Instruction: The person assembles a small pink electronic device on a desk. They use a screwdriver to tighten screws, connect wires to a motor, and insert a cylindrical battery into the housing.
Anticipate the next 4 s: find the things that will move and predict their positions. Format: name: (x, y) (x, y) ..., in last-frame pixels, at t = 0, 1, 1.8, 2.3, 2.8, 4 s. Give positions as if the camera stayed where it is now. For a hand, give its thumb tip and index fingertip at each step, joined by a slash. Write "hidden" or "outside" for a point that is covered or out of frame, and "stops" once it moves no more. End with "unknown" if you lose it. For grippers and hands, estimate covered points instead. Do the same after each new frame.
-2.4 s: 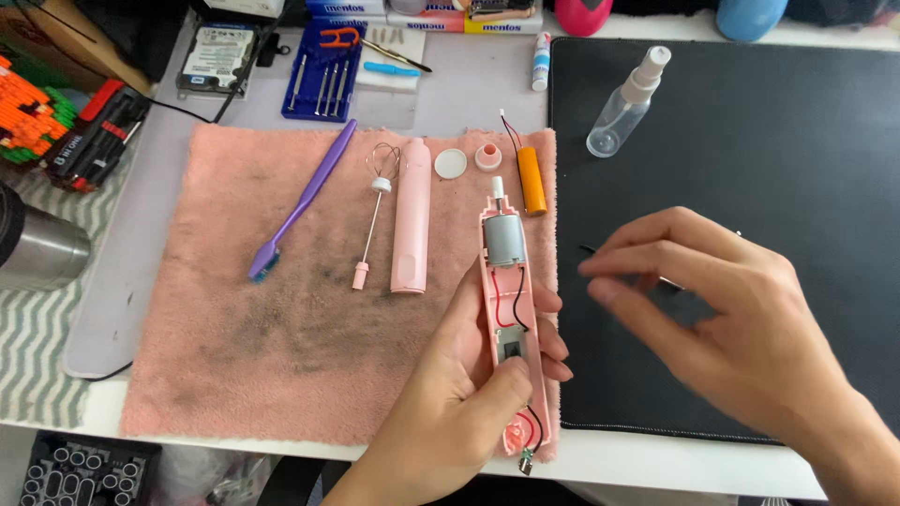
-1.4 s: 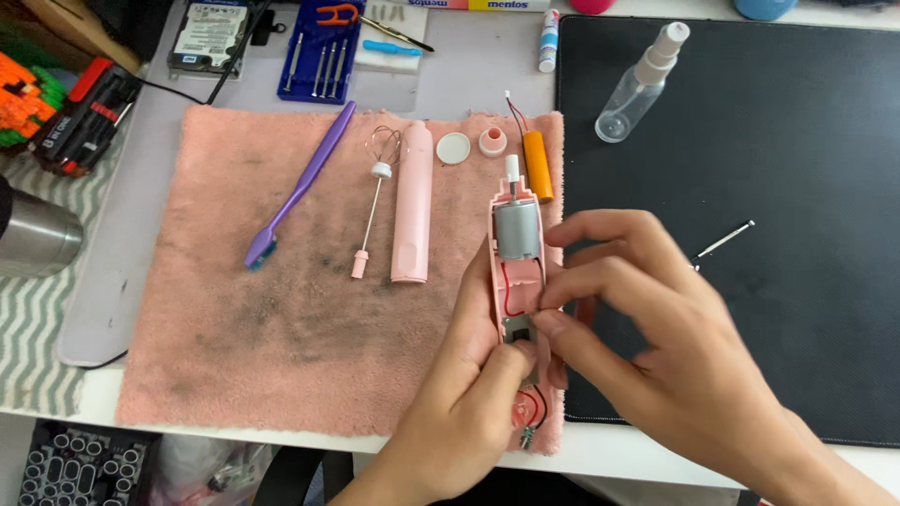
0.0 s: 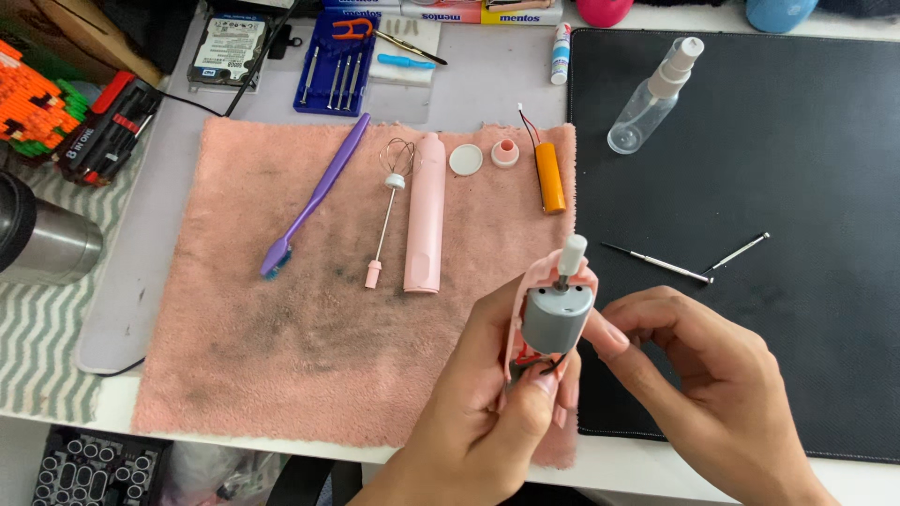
open pink housing with motor: (541, 351) (525, 323) (540, 320) (530, 306) stops
silver precision screwdriver: (658, 263) (658, 263) (653, 259) (661, 266) (711, 287) (567, 282)
small circuit board with switch: hidden (526, 359) hidden hidden (533, 331) (529, 328)
left hand: (552, 369)/(574, 269) (544, 359)/(574, 313) (540, 355)/(548, 246) (543, 348)/(532, 239) (550, 332)/(569, 275) (554, 321)/(558, 246)
right hand: (602, 344)/(597, 343) (603, 350)/(601, 348) (663, 276)/(659, 254) (665, 273)/(670, 266) (691, 297)/(679, 284) (548, 291)/(557, 260)

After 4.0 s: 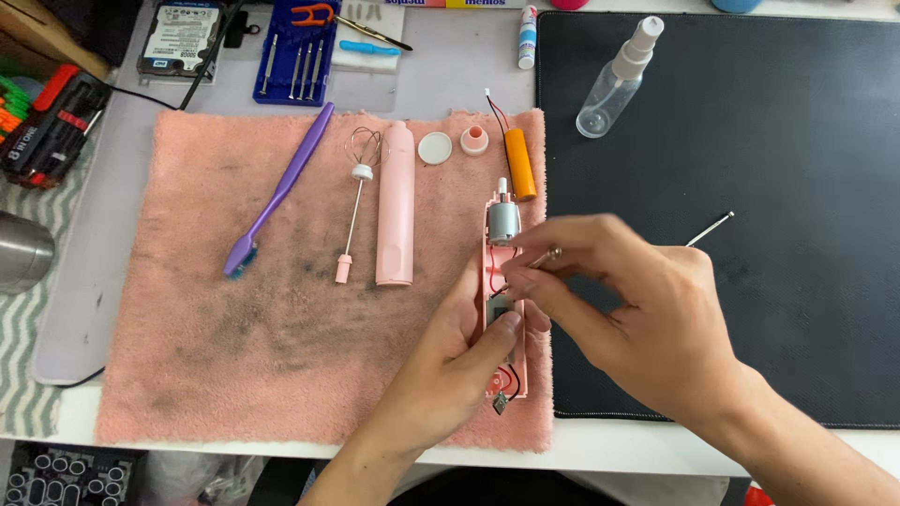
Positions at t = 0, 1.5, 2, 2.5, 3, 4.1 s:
silver precision screwdriver: (532, 267) (508, 263) (494, 258) (498, 266) (493, 274) (579, 233)
left hand: (526, 307)/(529, 232) (523, 317)/(525, 231) (519, 307)/(518, 229) (519, 313)/(526, 260) (525, 306)/(527, 229) (525, 312)/(533, 246)
right hand: (518, 278)/(525, 246) (509, 267)/(471, 237) (493, 263)/(492, 229) (516, 258)/(472, 230) (502, 286)/(482, 241) (588, 246)/(547, 184)

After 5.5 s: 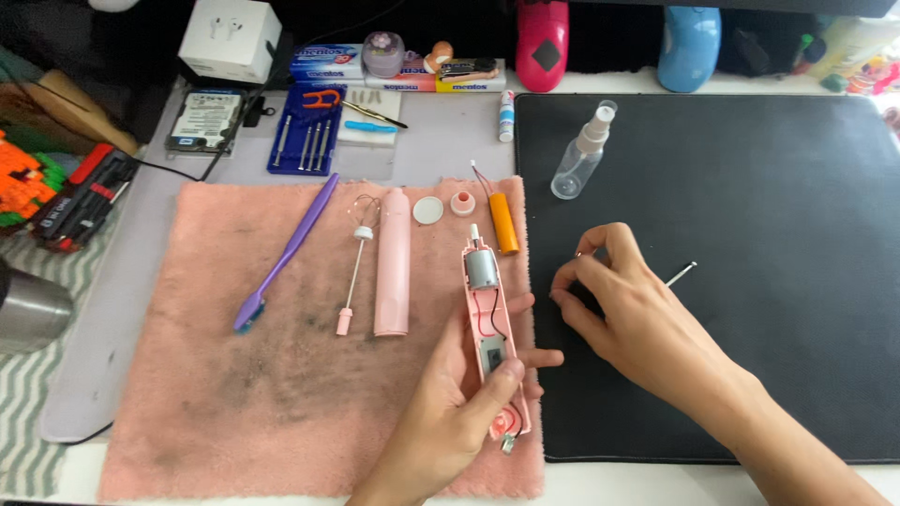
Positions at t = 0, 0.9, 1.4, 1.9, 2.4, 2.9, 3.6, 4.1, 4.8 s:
open pink housing with motor: (492, 337) (508, 348) (508, 342) (497, 334) (481, 340) (490, 341) stops
silver precision screwdriver: (582, 254) hidden hidden (575, 277) (605, 283) (589, 322) (528, 379) (527, 387) hidden
small circuit board with switch: (494, 360) (510, 371) (511, 368) (497, 356) (488, 366) stops
left hand: (521, 362)/(511, 290) (536, 369)/(509, 287) (544, 374)/(502, 283) (514, 350)/(498, 282) (529, 364)/(447, 282) (484, 378)/(484, 332) (486, 396)/(498, 350) stops
right hand: (562, 297)/(563, 293) (518, 353)/(515, 350) (526, 342)/(526, 325) (570, 316)/(558, 305) (614, 291)/(612, 278) (571, 346)/(569, 267) (523, 391)/(511, 361) (520, 396)/(508, 370) (506, 396)/(557, 398)

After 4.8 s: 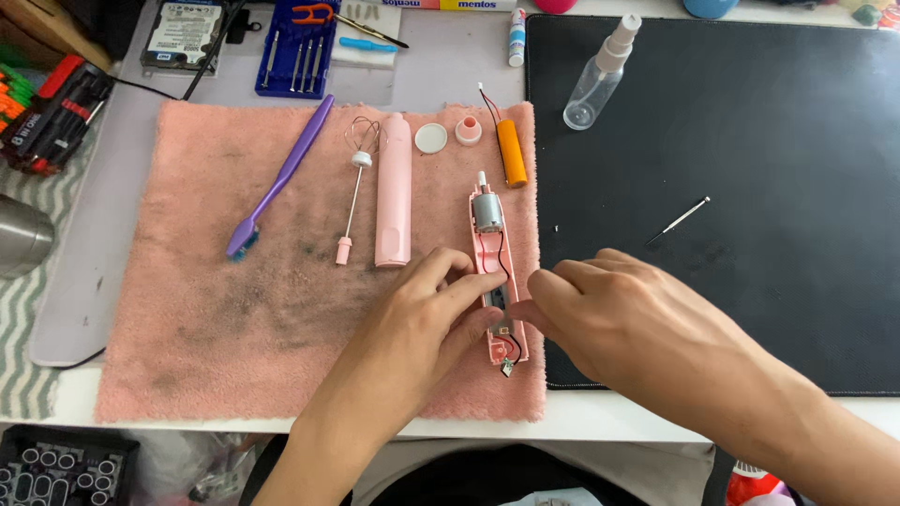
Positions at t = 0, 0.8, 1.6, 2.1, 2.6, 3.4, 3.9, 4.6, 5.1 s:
silver precision screwdriver: hidden hidden hidden hidden (655, 285) (633, 277) stops
left hand: (495, 316)/(508, 283) (492, 317)/(506, 283) (493, 317)/(484, 324) (519, 326)/(488, 337) (484, 308)/(477, 333) (511, 341)/(501, 341) (511, 327)/(506, 329) (522, 244)/(512, 247) (524, 234)/(549, 238)
right hand: (515, 324)/(567, 324) (552, 316)/(548, 329) (553, 293)/(558, 326) (556, 316)/(554, 326) (634, 292)/(634, 284) (638, 284)/(634, 272) stops

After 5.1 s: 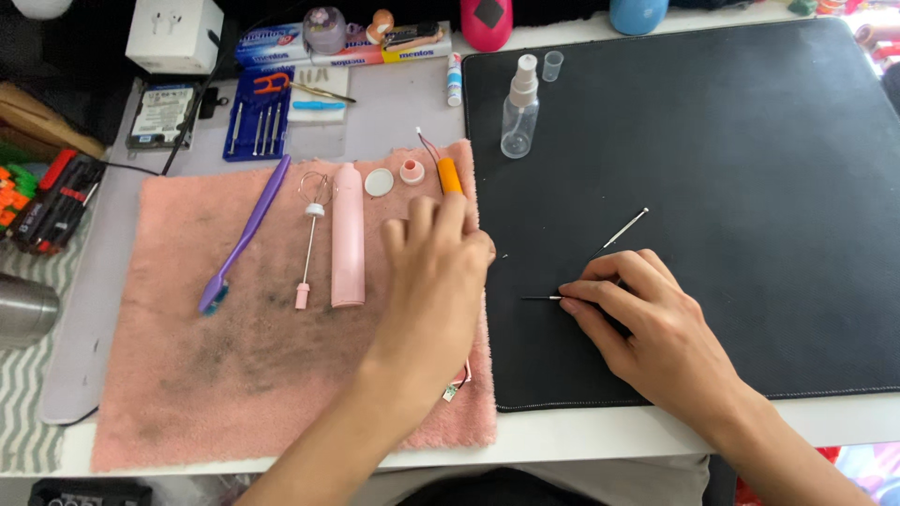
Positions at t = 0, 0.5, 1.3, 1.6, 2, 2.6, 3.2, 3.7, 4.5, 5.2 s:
silver precision screwdriver: (560, 298) hidden hidden hidden hidden (526, 286) stops
left hand: (455, 263)/(481, 263) (428, 319)/(424, 302) (442, 341)/(412, 299) (434, 322)/(415, 299) (420, 306)/(429, 301) (418, 302)/(424, 298) (413, 320)/(445, 287) (421, 316)/(426, 290) (420, 313)/(423, 290) (419, 325)/(414, 298)
right hand: (570, 300)/(565, 292) (513, 307)/(505, 298) (427, 283)/(434, 304) (434, 275)/(421, 299) (450, 291)/(437, 293) (452, 324)/(450, 308) (449, 317)/(461, 287) (453, 318)/(468, 298) (435, 338)/(448, 322) (440, 362)/(452, 357)

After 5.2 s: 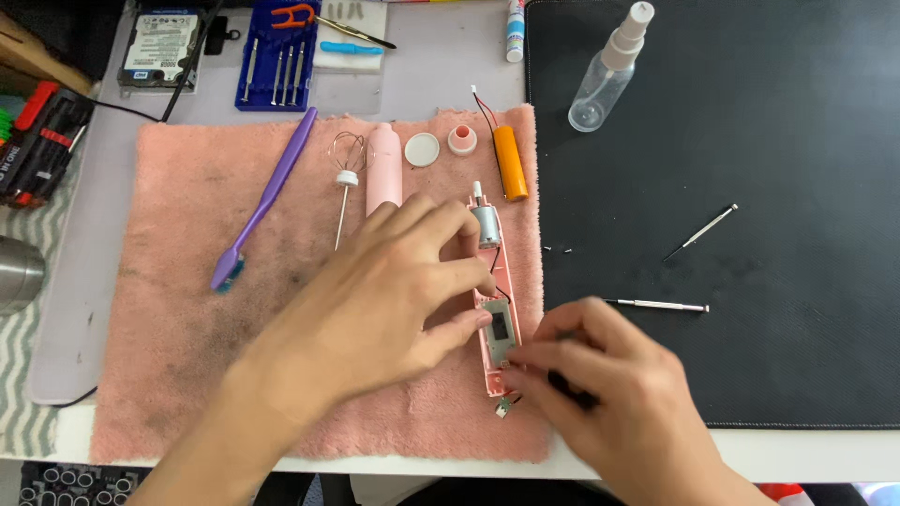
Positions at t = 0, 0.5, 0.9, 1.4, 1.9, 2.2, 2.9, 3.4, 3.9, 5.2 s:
tiny screw: (568, 250) (568, 250) (568, 250) (568, 250) (568, 250) (568, 250) (568, 250) (568, 250) (565, 248) (553, 316)
left hand: (482, 326)/(477, 294) (486, 301)/(482, 293) (480, 294)/(477, 291) (482, 322)/(474, 247) (487, 317)/(467, 232) (488, 323)/(472, 243) (491, 315)/(507, 304) (490, 307)/(505, 305) (492, 325)/(502, 309) (494, 330)/(491, 308)
right hand: (507, 372)/(519, 366) (537, 365)/(516, 365) (507, 359)/(504, 355) (513, 355)/(516, 360) (503, 353)/(507, 351) (584, 315)/(578, 303) (656, 316)/(645, 298) (605, 273)/(595, 261) (576, 250)/(578, 253) (571, 322)/(573, 325)

